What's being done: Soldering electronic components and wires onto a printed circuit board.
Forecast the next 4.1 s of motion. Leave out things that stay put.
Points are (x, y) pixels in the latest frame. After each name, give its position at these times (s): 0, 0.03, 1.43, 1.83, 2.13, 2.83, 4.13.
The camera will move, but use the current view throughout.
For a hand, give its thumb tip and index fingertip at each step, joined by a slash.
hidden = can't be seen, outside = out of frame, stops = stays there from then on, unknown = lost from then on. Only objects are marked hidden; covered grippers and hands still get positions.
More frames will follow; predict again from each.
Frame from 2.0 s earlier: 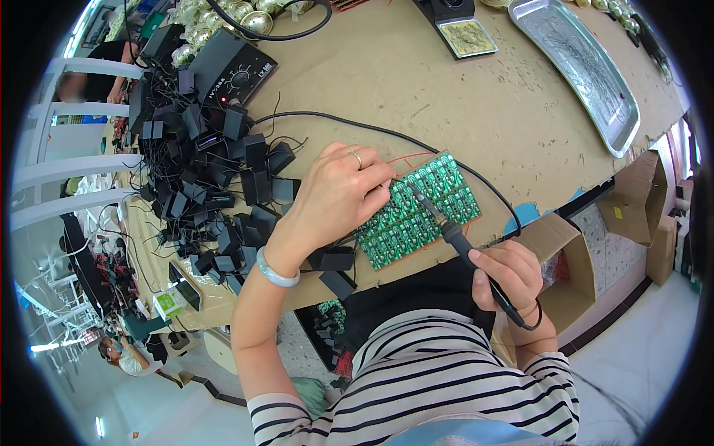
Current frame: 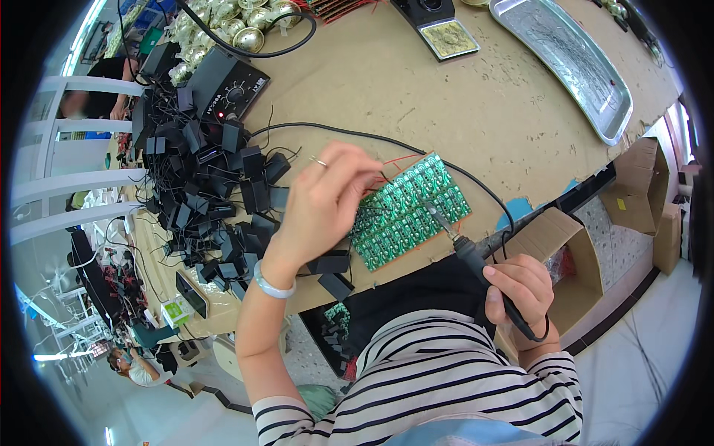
soldering iron: (470, 255) (470, 255) (474, 251) (484, 246) (474, 252) (480, 241) (463, 235)
left hand: (364, 175)/(374, 165) (370, 179)/(380, 169) (386, 207)/(389, 199) (273, 209)/(258, 193) (270, 161)/(248, 160) (340, 160)/(346, 150) (383, 197)/(385, 189)
right hand: (491, 283)/(488, 267) (491, 283)/(487, 267) (497, 280)/(493, 266) (507, 273)/(503, 256) (498, 281)/(494, 265) (501, 265)/(498, 250) (484, 258)/(477, 244)

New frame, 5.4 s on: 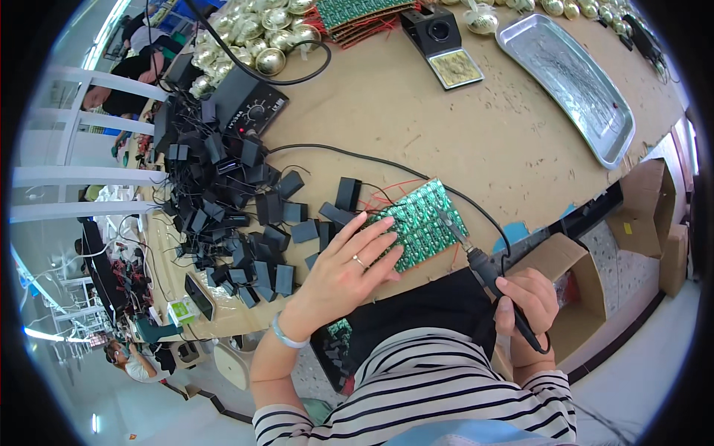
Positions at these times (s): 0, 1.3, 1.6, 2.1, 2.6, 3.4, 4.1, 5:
soldering iron: (484, 269) (467, 270) (466, 271) (484, 272) (492, 275) (493, 275) (486, 269) (462, 253)
left hand: (388, 274)/(398, 250) (398, 226)/(406, 218) (397, 223)/(403, 216) (401, 224)/(403, 219) (399, 225)/(405, 214) (289, 202)/(282, 205) (362, 181)/(364, 178) (395, 203)/(394, 199)
right hand: (505, 295)/(502, 279) (489, 291)/(483, 278) (487, 293)/(481, 280) (503, 298)/(500, 283) (510, 301)/(508, 287) (512, 302)/(510, 286) (505, 292)/(502, 278) (481, 275)/(473, 262)

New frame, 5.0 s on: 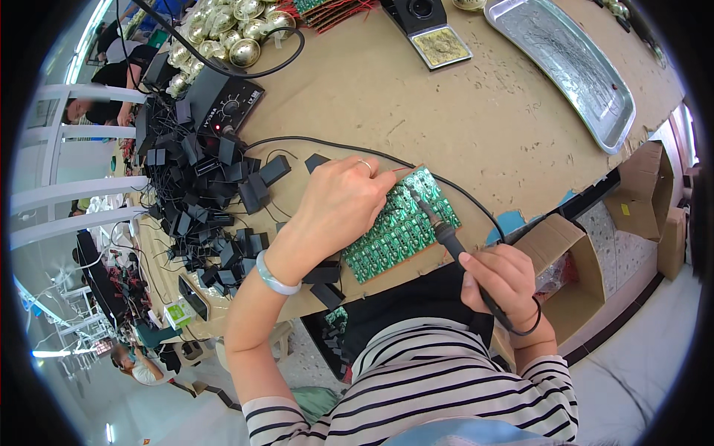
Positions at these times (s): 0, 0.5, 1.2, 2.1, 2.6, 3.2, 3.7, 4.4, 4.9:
soldering iron: (452, 243) (476, 250) (470, 251) (466, 250) (477, 250) (482, 254) (484, 256) (484, 262) (487, 263)
black box capacitor with wires: (317, 164) (317, 163) (315, 164) (319, 163) (320, 162) hidden hidden hidden (329, 188)
left hand: (379, 191)/(377, 187) (380, 195)/(381, 186) (378, 189)/(376, 186) (376, 193)/(379, 189) (379, 193)/(379, 188) (340, 163)/(338, 142) (348, 118)/(344, 92) (361, 181)/(361, 177) (348, 191)/(346, 176)
right hand: (473, 265)/(464, 252) (493, 279)/(492, 265) (488, 276)/(486, 262) (484, 273)/(479, 259) (494, 277)/(492, 262) (501, 283)/(499, 267) (501, 283)/(500, 270) (502, 290)/(502, 277) (505, 288)/(505, 277)

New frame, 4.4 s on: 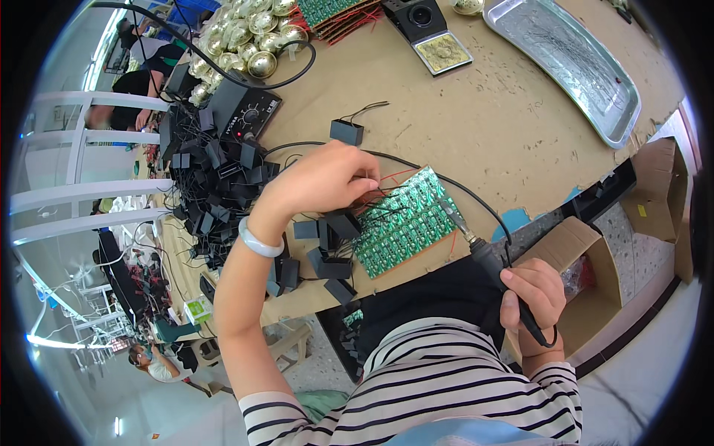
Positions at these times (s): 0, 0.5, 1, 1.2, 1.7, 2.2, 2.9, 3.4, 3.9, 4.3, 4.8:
soldering iron: (488, 258) (491, 259) (489, 262) (491, 261) (488, 263) (486, 262) (476, 244) (470, 243) (497, 224) (474, 193) (529, 197)
black box capacitor with wires: hidden (341, 189) (339, 171) (348, 137) (342, 169) (342, 169) (342, 169) (342, 169) (342, 169) (342, 169) hidden
left hand: (372, 183)/(372, 179) (359, 191)/(357, 178) (369, 126)/(363, 152) (362, 128)/(365, 124) (317, 193)/(340, 179) (335, 208)/(358, 195) (392, 208)/(399, 198) (395, 206)/(404, 198) (397, 207)/(400, 200) (396, 210)/(402, 202) (401, 167)/(392, 145)
right hand: (507, 286)/(505, 272) (510, 285)/(508, 272) (509, 290)/(506, 276) (512, 292)/(509, 276) (508, 290)/(505, 276) (503, 288)/(501, 277) (499, 266)/(494, 252) (493, 266)/(485, 251) (510, 261)/(509, 245) (449, 239)/(456, 235) (505, 259)/(505, 244)

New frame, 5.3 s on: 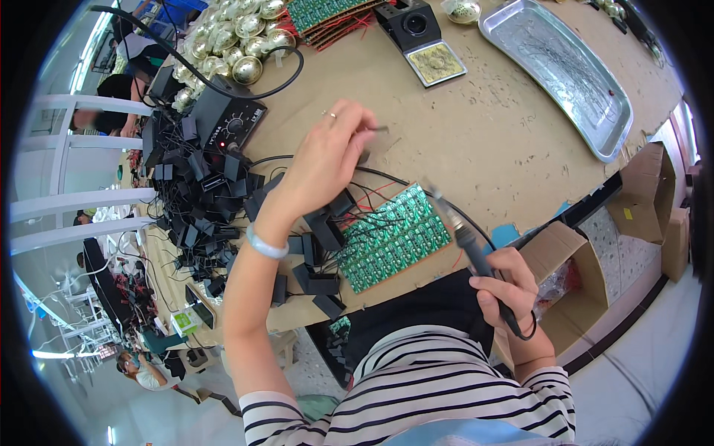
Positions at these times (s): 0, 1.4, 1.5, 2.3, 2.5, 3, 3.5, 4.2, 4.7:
soldering iron: (472, 248) (460, 252) (460, 252) (449, 253) (448, 253) (494, 253) (490, 261) (472, 271) (463, 272)
black box capacitor with wires: (359, 156) hidden hidden hidden hidden hidden hidden (332, 190) (333, 189)
left hand: (369, 139)/(364, 133) (391, 196)/(386, 190) (391, 195)/(385, 190) (392, 191)/(385, 189) (392, 193)/(385, 191) (394, 194)/(384, 192) (387, 194)/(384, 189) (395, 212)/(403, 205) (398, 214)/(402, 208)
right hand: (475, 289)/(472, 282) (479, 277)/(472, 263) (479, 277)/(471, 263) (463, 278)/(454, 264) (462, 281)/(452, 266) (505, 285)/(500, 267) (503, 291)/(499, 275) (487, 296)/(480, 282) (479, 294)/(467, 282)

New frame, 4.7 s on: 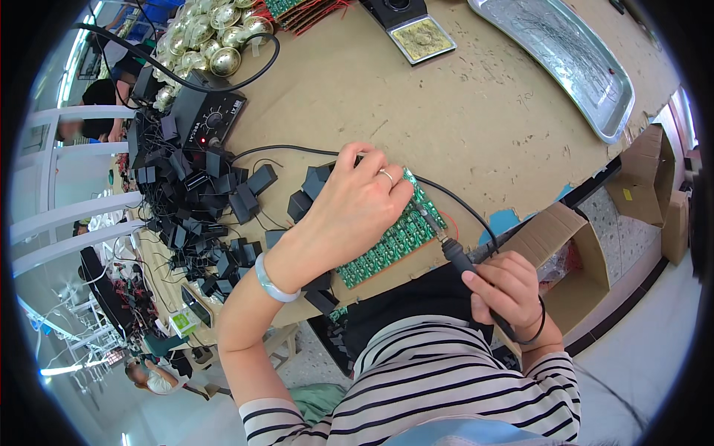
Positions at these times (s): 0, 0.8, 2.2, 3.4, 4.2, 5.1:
soldering iron: (460, 260) (495, 262) (490, 252) (482, 234) (452, 237) (498, 242)
left hand: (388, 201)/(392, 194) (390, 201)/(394, 194) (322, 164)/(322, 161) (396, 173)/(392, 169) (396, 172)/(391, 168) (316, 145)/(303, 127)
right hand: (477, 283)/(465, 271) (506, 296)/(502, 278) (508, 288)/(503, 265) (499, 257)/(496, 245) (470, 265)/(457, 251) (512, 270)/(509, 255)

